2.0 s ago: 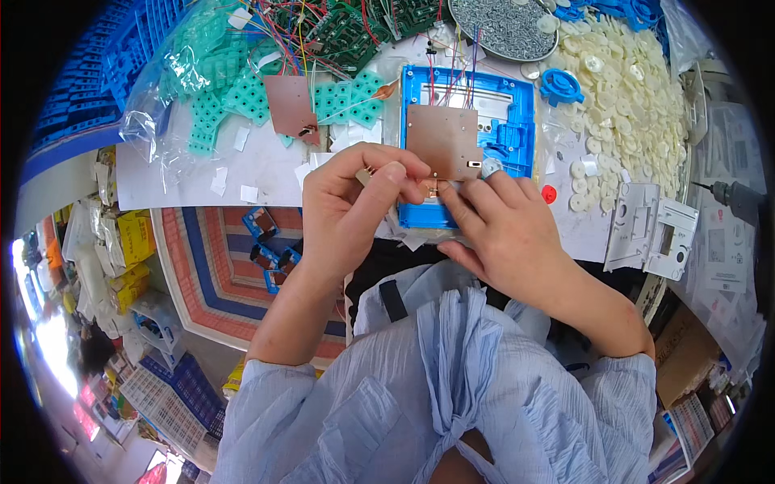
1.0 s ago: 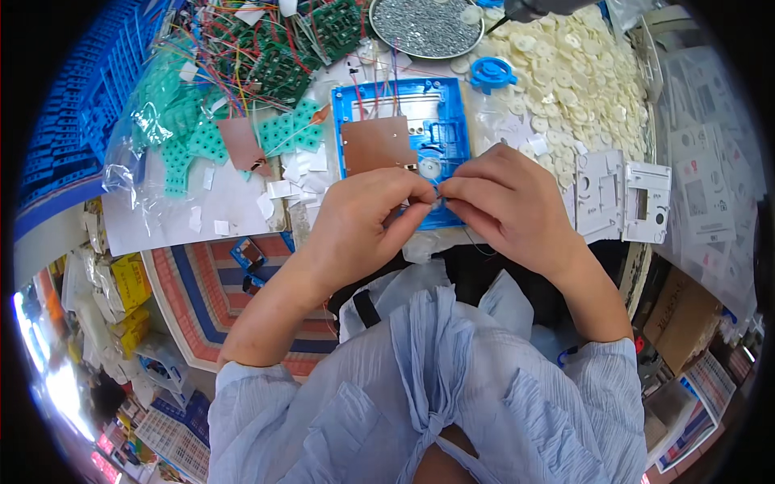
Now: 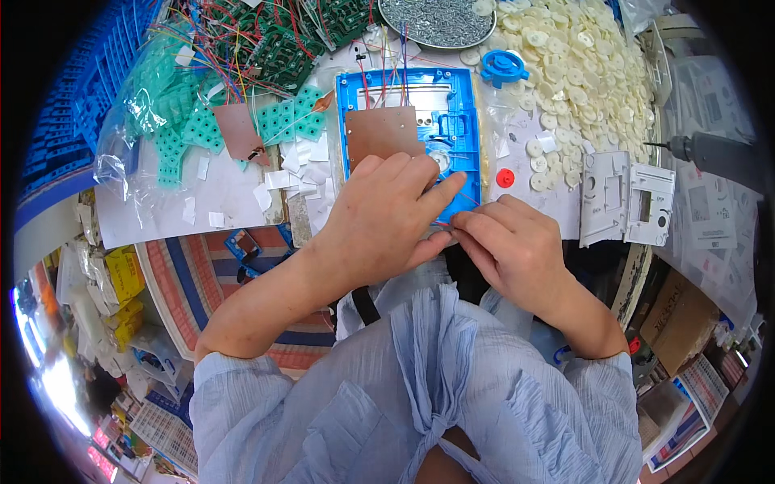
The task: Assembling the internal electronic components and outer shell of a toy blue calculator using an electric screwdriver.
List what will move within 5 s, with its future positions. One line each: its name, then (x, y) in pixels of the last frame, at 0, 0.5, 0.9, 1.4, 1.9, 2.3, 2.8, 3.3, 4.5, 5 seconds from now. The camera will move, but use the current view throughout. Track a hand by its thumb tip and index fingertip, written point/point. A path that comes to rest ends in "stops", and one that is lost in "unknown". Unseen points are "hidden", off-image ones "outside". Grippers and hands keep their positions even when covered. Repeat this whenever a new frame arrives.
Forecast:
brown circuit board with wires: (383, 139) (385, 141) (387, 142) (384, 143) (382, 147) (383, 146) (392, 155) stops
left hand: (436, 236)/(464, 182) (418, 235)/(431, 208) (417, 232)/(430, 215) (422, 242)/(462, 223) (421, 241)/(462, 219) (432, 241)/(464, 219) (376, 105)/(365, 92) (373, 98)/(366, 91) (403, 109)/(406, 100) (408, 113)/(409, 105)
right hand: (466, 240)/(464, 228) (480, 218)/(480, 207) (479, 239)/(478, 231) (473, 225)/(476, 210) (482, 215)/(483, 207) (484, 201)/(483, 181) (397, 99)/(393, 68) (397, 85)/(395, 78) (437, 81)/(439, 71) (413, 54)/(403, 45)

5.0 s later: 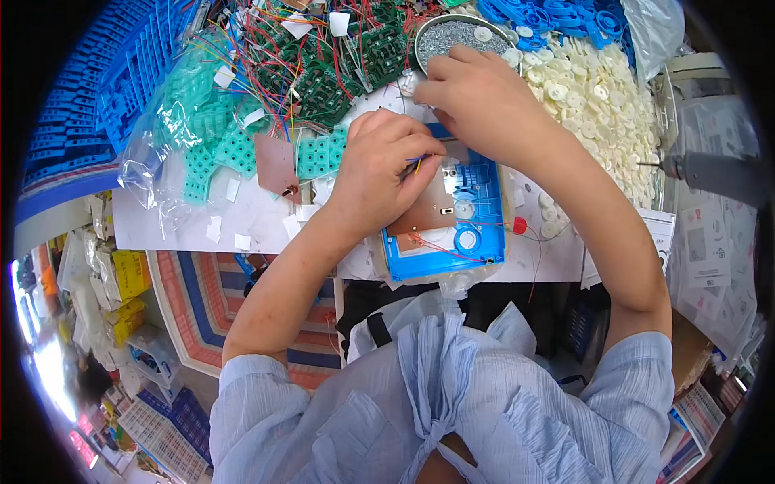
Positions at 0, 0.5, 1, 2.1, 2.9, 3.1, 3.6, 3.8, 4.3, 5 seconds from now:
left hand: (435, 162)/(436, 154) (429, 155)/(432, 144) (424, 147)/(428, 140) (440, 163)/(441, 154) (438, 175)/(439, 166) (434, 161)/(435, 153) (438, 151)/(437, 142) (428, 153)/(423, 146) (428, 152)/(427, 145) (432, 157)/(429, 150)
right hand: (442, 105)/(434, 95) (469, 162)/(473, 161) (456, 169)/(468, 163) (463, 202)/(460, 180) (462, 205)/(460, 185) (462, 207)/(458, 180) (464, 208)/(457, 176) (462, 210)/(456, 174) (466, 206)/(453, 171) (476, 215)/(468, 192)

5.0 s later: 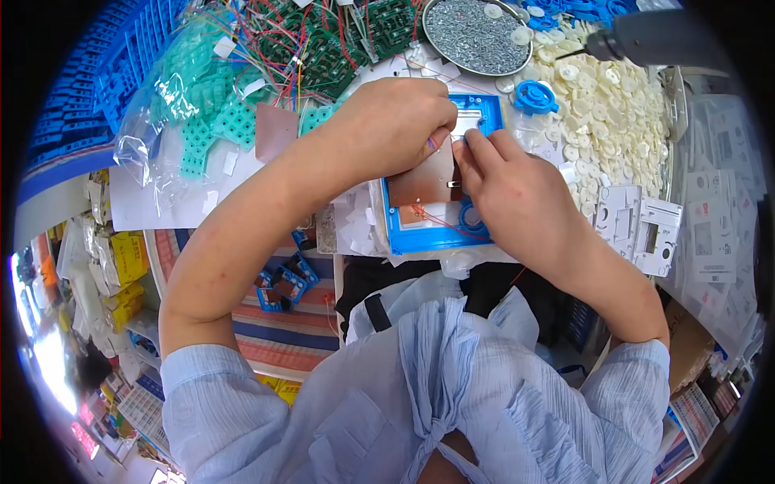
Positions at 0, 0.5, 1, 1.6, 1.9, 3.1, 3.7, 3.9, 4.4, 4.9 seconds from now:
black plastic holder: hidden hidden hidden hidden hidden outside outside (498, 158) (452, 162) (456, 175)
left hand: (441, 129)/(438, 123) (434, 139)/(435, 129) (378, 133)/(364, 130) (421, 110)/(412, 104) (419, 115)/(416, 106) (436, 173)/(441, 164) (409, 138)/(404, 128) (396, 132)/(393, 122) (404, 140)/(399, 133) (411, 152)/(415, 139)
right hand: (485, 191)/(478, 167) (493, 185)/(479, 155) (473, 130)/(469, 122) (441, 102)/(437, 90) (455, 132)/(435, 93) outside outside (472, 134)/(466, 124) (476, 193)/(465, 135) (475, 181)/(460, 139)

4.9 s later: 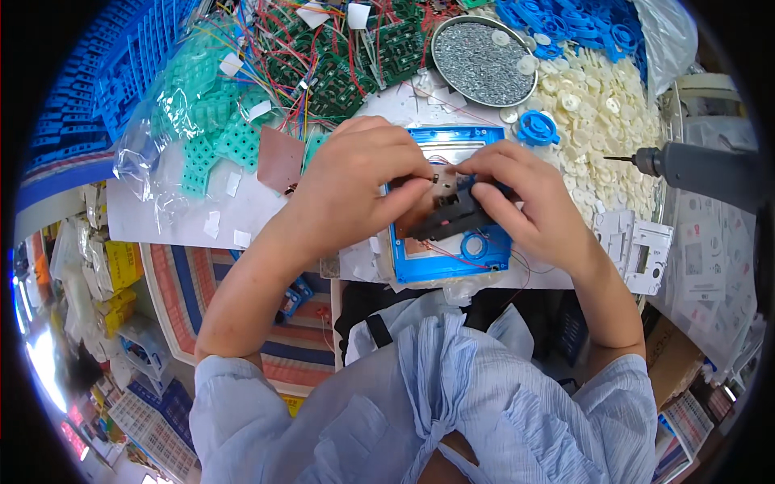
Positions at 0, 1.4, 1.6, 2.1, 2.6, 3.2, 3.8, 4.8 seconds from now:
black plastic holder: (460, 212) (438, 205) (439, 209) (438, 207) (431, 212) stops
gray electric screwdriver: (711, 172) (711, 172) (711, 172) (711, 172) (711, 172) (711, 172) (711, 172) (631, 258)
left hand: (417, 185)/(421, 173) (417, 184)/(412, 180) (412, 191)/(408, 185) (405, 209)/(400, 202) (421, 190)/(411, 191) (430, 188)/(419, 188) (474, 69)/(473, 68) (449, 222)/(457, 202)
right hand: (478, 215)/(464, 173) (457, 230)/(451, 186) (458, 235)/(442, 188) (456, 239)/(439, 189) (456, 235)/(441, 192) (463, 241)/(448, 195) (511, 262)/(517, 198) (642, 401)/(666, 278)

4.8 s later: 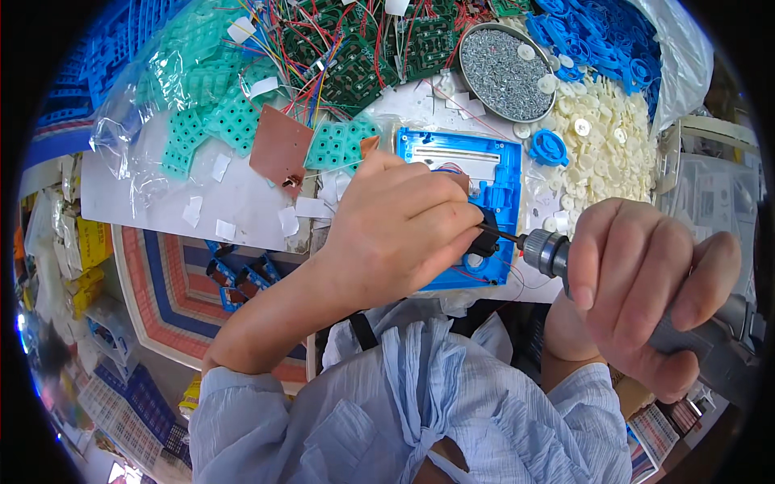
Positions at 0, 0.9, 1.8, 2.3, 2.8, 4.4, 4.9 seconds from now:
black plastic holder: (460, 234) (447, 227) (462, 186) (470, 171) (471, 169) (474, 156) (474, 156)
gray electric screwdriver: (660, 309) (612, 293) (717, 195) (717, 195) (717, 195) (717, 195) (729, 217)
left hand: (461, 235)/(478, 219) (422, 256)/(431, 212) (440, 214)/(429, 170) (430, 208)/(436, 140) (426, 201)/(444, 146) (491, 121)/(496, 101) (522, 76)/(499, 66)
right hand: (654, 422)/(682, 327) (551, 368)/(582, 271) (587, 278)/(670, 240) (502, 197)/(485, 149) (489, 193)/(479, 152) unknown

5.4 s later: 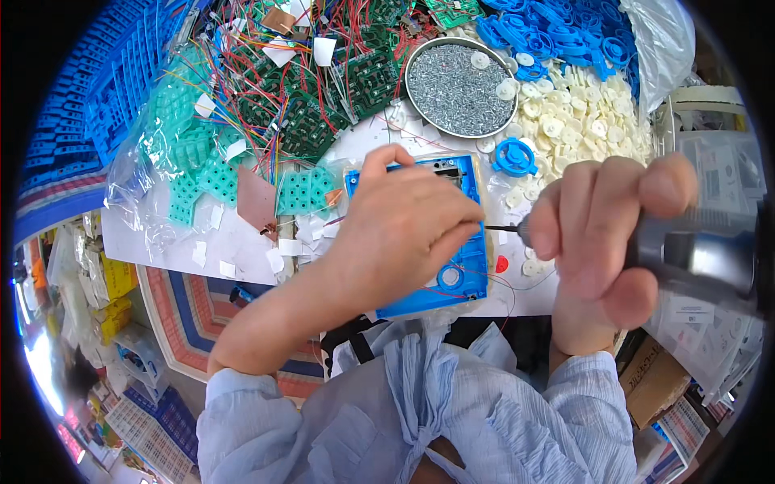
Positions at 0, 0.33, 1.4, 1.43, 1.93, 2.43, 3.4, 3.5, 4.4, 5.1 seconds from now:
black plastic holder: (414, 184) (414, 184) (411, 204) (407, 214) hidden hidden hidden hidden hidden hidden
gray electric screwdriver: (666, 250) (655, 273) (698, 105) (720, 108) stops
blue plastic ring piece: hidden hidden hidden hidden (487, 32) (464, 218) (441, 234) (436, 236) (427, 232) (467, 217)
left hand: (467, 228)/(467, 220) (461, 241)/(462, 228) (417, 226)/(424, 175) (412, 236)/(420, 182) (241, 348)/(227, 307) (451, 233)/(454, 197) (422, 295)/(437, 263) (419, 295)/(435, 264) (417, 290)/(436, 262) (130, 97)/(122, 103)
right hand: (625, 377)/(656, 206) (619, 376)/(639, 258) (631, 107)/(660, 71) (670, 113)/(700, 85) (507, 32)/(512, 13) (475, 243)/(473, 203) (473, 226)/(478, 218) (524, 201)/(527, 191) (670, 152)/(683, 143) (691, 170)/(700, 167)

